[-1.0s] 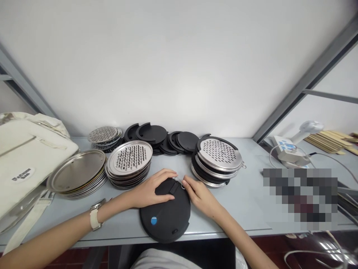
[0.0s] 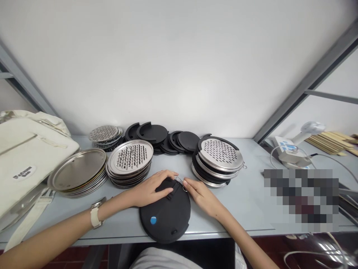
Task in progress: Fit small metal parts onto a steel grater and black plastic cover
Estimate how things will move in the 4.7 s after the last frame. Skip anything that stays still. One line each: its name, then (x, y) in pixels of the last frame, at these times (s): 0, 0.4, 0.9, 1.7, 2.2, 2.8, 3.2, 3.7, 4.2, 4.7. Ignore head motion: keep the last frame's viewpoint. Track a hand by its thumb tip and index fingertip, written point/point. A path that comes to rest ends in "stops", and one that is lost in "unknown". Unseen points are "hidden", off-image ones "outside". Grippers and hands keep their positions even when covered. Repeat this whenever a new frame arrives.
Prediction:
left hand: (171, 190)/(178, 181) (172, 188)/(183, 181) (171, 189)/(182, 182) (170, 187)/(181, 182) (173, 198)/(182, 184) (174, 202)/(181, 184) stops
right hand: (184, 181)/(190, 193) (183, 181)/(189, 194) (183, 183)/(190, 195) (183, 182)/(192, 194) (183, 183)/(193, 195) (186, 182)/(195, 191) (184, 183)/(185, 186) (183, 184)/(187, 194) (183, 188)/(190, 196) (183, 188)/(189, 196)

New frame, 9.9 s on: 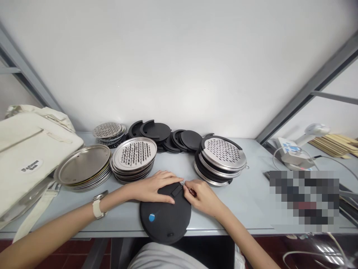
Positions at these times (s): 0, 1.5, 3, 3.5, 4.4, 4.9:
right hand: (185, 188)/(192, 196) (184, 185)/(190, 194) (183, 182)/(186, 193) (184, 184)/(191, 195) (187, 183)/(187, 188) (186, 183)/(190, 191)

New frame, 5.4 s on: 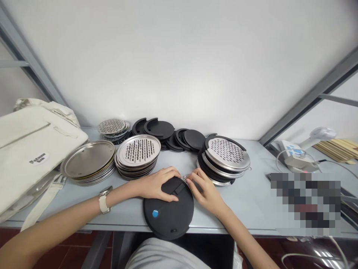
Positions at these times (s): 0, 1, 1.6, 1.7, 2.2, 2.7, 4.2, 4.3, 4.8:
right hand: (189, 180)/(188, 186) (186, 181)/(189, 189) (187, 182)/(189, 191) (187, 183)/(189, 191) (187, 185)/(191, 193) (189, 187)/(194, 195) (188, 182)/(189, 189) (187, 183)/(190, 190) (187, 184)/(193, 192)

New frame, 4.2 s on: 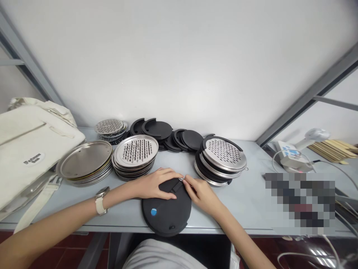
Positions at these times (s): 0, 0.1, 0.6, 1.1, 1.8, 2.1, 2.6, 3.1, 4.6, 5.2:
left hand: (175, 200)/(184, 178) (175, 200)/(184, 179) (175, 200)/(182, 182) (175, 201)/(183, 182) (175, 201)/(181, 186) (176, 201)/(183, 180) (175, 201)/(185, 182) (175, 201)/(185, 182) (175, 201)/(186, 181) (175, 201)/(182, 185)

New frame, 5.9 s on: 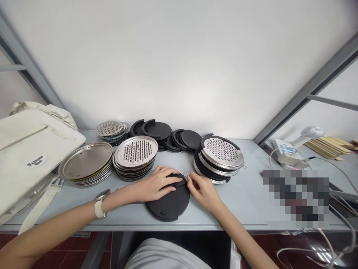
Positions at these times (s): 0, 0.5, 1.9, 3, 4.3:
left hand: (174, 188)/(185, 181) (181, 186)/(176, 184) (182, 184)/(187, 179) (184, 185)/(186, 177) (184, 185)/(186, 176)

